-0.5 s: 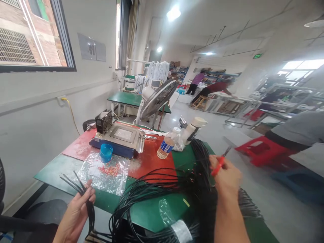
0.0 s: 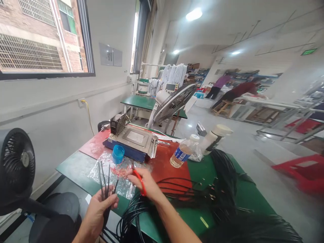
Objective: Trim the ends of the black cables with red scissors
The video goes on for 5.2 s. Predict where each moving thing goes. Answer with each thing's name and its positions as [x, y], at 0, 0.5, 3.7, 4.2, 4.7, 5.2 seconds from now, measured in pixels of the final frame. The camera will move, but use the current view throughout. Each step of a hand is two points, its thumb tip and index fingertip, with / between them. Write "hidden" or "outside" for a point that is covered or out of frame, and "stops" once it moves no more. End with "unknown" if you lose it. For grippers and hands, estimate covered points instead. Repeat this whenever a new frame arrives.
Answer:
red scissors: [139, 180] [134, 184] hidden [130, 189] [132, 192] [130, 189]
bunch of black cables: hidden hidden hidden [115, 186] [113, 190] [110, 191]
right hand: [129, 176]/[128, 179] [123, 183]/[125, 186] unknown

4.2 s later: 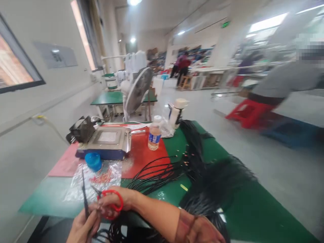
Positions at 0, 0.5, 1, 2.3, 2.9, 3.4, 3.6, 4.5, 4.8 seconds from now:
red scissors: [107, 199] [107, 202] [106, 199] [105, 199] [106, 199] [104, 200] [105, 198] [106, 201] [95, 219]
bunch of black cables: [86, 206] [83, 213] [82, 214] [85, 212] [84, 212] [83, 212] [82, 212] [80, 221] [85, 228]
left hand: [98, 209]/[99, 214] [96, 209]/[100, 213] [93, 204]/[98, 210] [95, 207]/[100, 214] [96, 208]/[99, 212] [94, 208]/[98, 208] [93, 207]/[97, 205] [91, 205]/[94, 207] [91, 207]/[90, 205]
right hand: [95, 207]/[102, 215] [96, 204]/[101, 215] [94, 199]/[100, 210] [95, 199]/[102, 211] [96, 200]/[102, 211] [95, 201]/[101, 211] [96, 198]/[101, 208] [93, 205]/[102, 209] [92, 220]/[93, 218]

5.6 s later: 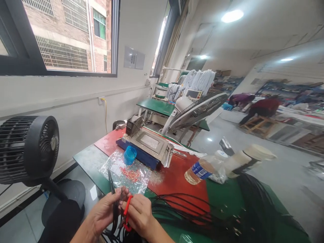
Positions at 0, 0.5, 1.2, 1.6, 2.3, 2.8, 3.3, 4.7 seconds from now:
red scissors: [127, 210] [132, 211] [151, 174] [142, 155] [135, 152] [160, 135] [157, 136] [154, 138]
bunch of black cables: [115, 202] [115, 202] [109, 183] [107, 176] [109, 173] stops
single black cable: [121, 196] [122, 201] [132, 209] [126, 187] [124, 184] [143, 178] [141, 176] [139, 176]
right hand: [125, 211]/[120, 205] [126, 210]/[123, 210] [141, 168]/[140, 168] [137, 151]/[136, 152] [133, 151]/[133, 154] [156, 134]/[156, 136] [154, 137]/[155, 139] [153, 138]/[153, 139]

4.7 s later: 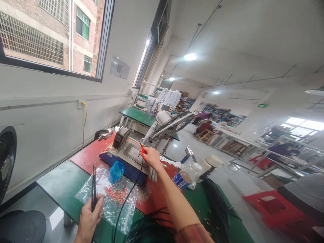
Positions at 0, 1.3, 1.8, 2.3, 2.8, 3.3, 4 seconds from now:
red scissors: [143, 152] [148, 153] [149, 155] [149, 155] [131, 172] [133, 176] [200, 218]
bunch of black cables: [94, 198] [94, 198] [94, 197] [94, 197] [94, 199] [94, 201] [90, 229]
single black cable: [128, 197] [131, 198] [131, 199] [129, 198] [117, 210] [117, 215] [158, 215]
left hand: [103, 198]/[104, 196] [104, 198]/[103, 195] [104, 197]/[103, 195] [103, 198]/[103, 196] [103, 198]/[104, 197] [103, 198]/[104, 197] [102, 209]/[103, 204]
right hand: [142, 152]/[141, 153] [145, 151]/[145, 156] [145, 152]/[145, 156] [144, 153]/[144, 156] [127, 168]/[127, 172] [127, 172]/[126, 175] [197, 214]/[197, 221]

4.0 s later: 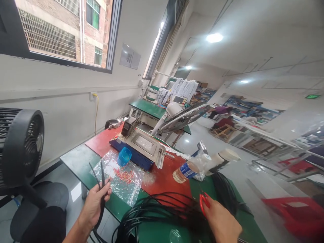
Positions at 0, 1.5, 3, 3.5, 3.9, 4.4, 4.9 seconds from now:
red scissors: [204, 202] [137, 198] [142, 195] stops
bunch of black cables: [102, 194] [118, 183] [123, 193] [126, 193] [126, 192] stops
left hand: [112, 182]/[113, 179] [130, 182]/[125, 188] [136, 194]/[131, 194] [135, 194]/[133, 203] [137, 194]/[134, 201] [134, 192]/[132, 200] [132, 192]/[131, 203]
right hand: [200, 198]/[200, 205] [129, 197]/[139, 201] [135, 190]/[133, 200] [136, 188]/[134, 202] [139, 188]/[135, 202] [135, 194]/[133, 203] [136, 193]/[132, 204]

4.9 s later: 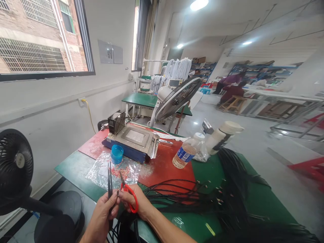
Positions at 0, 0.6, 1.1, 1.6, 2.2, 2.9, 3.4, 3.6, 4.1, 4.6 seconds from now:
red scissors: [129, 194] [130, 193] [130, 192] [131, 193] [113, 211] [124, 152] [122, 152] [130, 145] [144, 132] [144, 134]
bunch of black cables: [110, 193] [110, 193] [109, 192] [107, 195] [102, 202] [96, 184] [92, 175] [91, 173] [91, 170] [92, 170]
single black cable: hidden hidden hidden [117, 197] [109, 195] [109, 188] [109, 185] [113, 184] [130, 174] [129, 174]
left hand: [118, 190]/[119, 201] [118, 191]/[120, 203] [118, 191]/[121, 201] [118, 191]/[118, 190] [110, 190]/[111, 190] unknown
right hand: [120, 191]/[121, 202] [122, 187]/[123, 202] [122, 187]/[123, 199] [121, 192]/[124, 194] [111, 212]/[108, 206] [119, 150]/[121, 152] [119, 149]/[120, 152] [124, 141]/[126, 143] [141, 131]/[143, 135] [141, 132]/[143, 136]

